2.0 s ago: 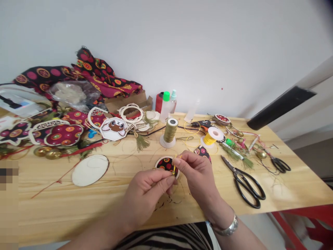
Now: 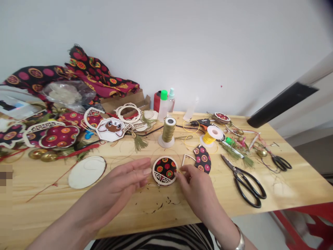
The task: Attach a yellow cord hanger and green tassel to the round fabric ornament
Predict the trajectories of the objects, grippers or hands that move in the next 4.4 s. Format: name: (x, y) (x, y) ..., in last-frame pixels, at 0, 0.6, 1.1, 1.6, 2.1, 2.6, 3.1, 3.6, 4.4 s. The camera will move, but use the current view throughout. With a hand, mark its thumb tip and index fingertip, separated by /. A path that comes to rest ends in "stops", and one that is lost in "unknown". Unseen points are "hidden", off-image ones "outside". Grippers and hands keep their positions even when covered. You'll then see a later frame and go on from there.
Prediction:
round wooden ornament with patterned fabric: (165, 170) (169, 174) (160, 169) (141, 138) (139, 137) (143, 142) (143, 143) stops
green tassel with yellow cord: (180, 173) (179, 171) (175, 160) (170, 145) (163, 145) (163, 149) (160, 150) stops
left hand: (150, 169)/(155, 161) (167, 175)/(172, 161) (159, 168)/(166, 158) (152, 145)/(154, 137) (149, 142)/(147, 138) (149, 147)/(150, 144) (148, 147)/(149, 143) (149, 148)/(151, 143) (151, 148)/(152, 144)
right hand: (177, 173)/(178, 172) (179, 175)/(177, 174) (171, 165)/(176, 176) (169, 149)/(164, 144) (161, 146)/(165, 153) (162, 152)/(163, 155) (161, 154)/(162, 161) (160, 154)/(161, 161) (160, 154)/(159, 159)

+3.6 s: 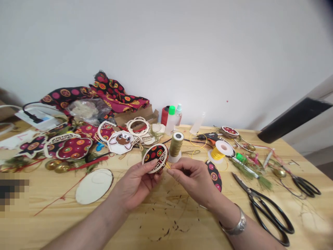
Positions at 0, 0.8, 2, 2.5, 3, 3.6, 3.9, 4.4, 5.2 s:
round wooden ornament with patterned fabric: (155, 158) (156, 159) (156, 159) (156, 159) (156, 160) (149, 155) (149, 158) (151, 159) (163, 173)
green tassel with yellow cord: (169, 167) (168, 166) (169, 166) (169, 166) (169, 167) (171, 165) (171, 169) (172, 170) (181, 195)
left hand: (158, 162)/(160, 157) (160, 163)/(160, 158) (158, 163)/(161, 158) (159, 162)/(162, 157) (160, 163)/(162, 157) (158, 158)/(155, 153) (159, 161)/(154, 153) (161, 161)/(156, 153) (167, 171)/(171, 160)
right hand: (169, 170)/(170, 178) (169, 170)/(168, 175) (170, 170)/(169, 174) (169, 170)/(169, 175) (169, 172)/(168, 176) (172, 169)/(173, 177) (173, 174)/(179, 186) (174, 174)/(177, 184) (176, 174)/(166, 169)

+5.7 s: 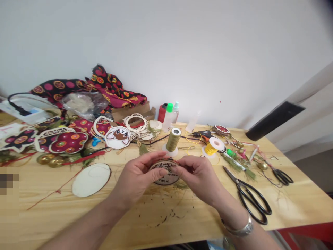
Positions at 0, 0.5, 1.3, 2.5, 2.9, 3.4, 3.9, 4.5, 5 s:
round wooden ornament with patterned fabric: (165, 172) (158, 170) (160, 177) (159, 175) (155, 170) (149, 164) stops
large black scissors: (247, 192) (238, 184) (240, 193) (201, 193) (199, 191) (186, 192) (181, 191) stops
left hand: (168, 168)/(167, 154) (162, 162)/(161, 157) (167, 166)/(165, 162) (166, 167)/(166, 162) (164, 166)/(164, 160) (156, 163)/(157, 156) (155, 160)/(155, 154) stops
right hand: (174, 169)/(172, 175) (226, 174)/(223, 169) (236, 196)/(233, 181) (194, 200)/(203, 198) (190, 197)/(205, 202) (175, 198)/(189, 199) (170, 195)/(185, 199) (172, 198)/(191, 206) (172, 197)/(189, 202)

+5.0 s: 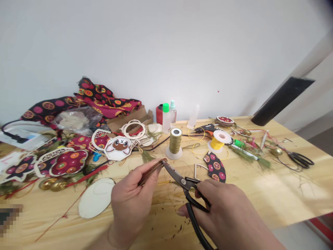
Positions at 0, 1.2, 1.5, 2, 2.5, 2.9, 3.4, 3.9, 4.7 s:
round wooden ornament with patterned fabric: (152, 172) (158, 176) (161, 177) (163, 180) (164, 181) (164, 180) (164, 180) (164, 180) (158, 176)
large black scissors: (193, 197) (205, 189) (207, 188) (209, 187) (210, 188) (211, 188) (210, 188) (209, 189) (203, 201)
left hand: (157, 169)/(157, 161) (164, 165)/(162, 161) (167, 167)/(164, 163) (168, 169)/(166, 164) (169, 170)/(166, 165) (169, 171)/(166, 165) (169, 172)/(166, 165) (169, 172)/(166, 165) (165, 173)/(164, 166)
right hand: (183, 204)/(203, 208) (197, 195)/(213, 196) (197, 195)/(211, 194) (201, 194)/(211, 193) (206, 191)/(214, 195) (205, 195)/(218, 192) (202, 195)/(218, 190) (202, 197)/(219, 191) (199, 211)/(212, 207)

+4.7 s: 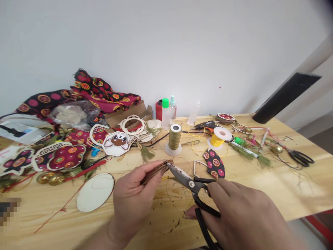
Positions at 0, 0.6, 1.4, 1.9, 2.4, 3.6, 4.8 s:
right hand: (196, 207)/(210, 203) (191, 196)/(213, 199) (189, 202)/(210, 203) (189, 203)/(208, 201) (187, 205)/(204, 205) (188, 197)/(206, 195) (190, 197)/(209, 200)

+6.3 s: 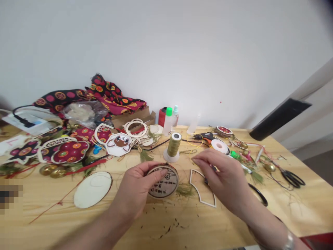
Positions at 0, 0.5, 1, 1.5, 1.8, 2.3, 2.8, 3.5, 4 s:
round wooden ornament with patterned fabric: (162, 181) (166, 174) stops
left hand: (169, 168)/(166, 164) (171, 163)/(170, 159) (171, 164)/(170, 160) (170, 163)/(168, 159) (170, 164)/(169, 159) (171, 165)/(171, 161) (174, 169)/(174, 164) stops
right hand: (198, 158)/(195, 163) (177, 159)/(174, 157) (176, 161)/(169, 159) (179, 163)/(170, 163) (178, 162)/(171, 159) (177, 161)/(173, 164) (173, 164)/(174, 166) stops

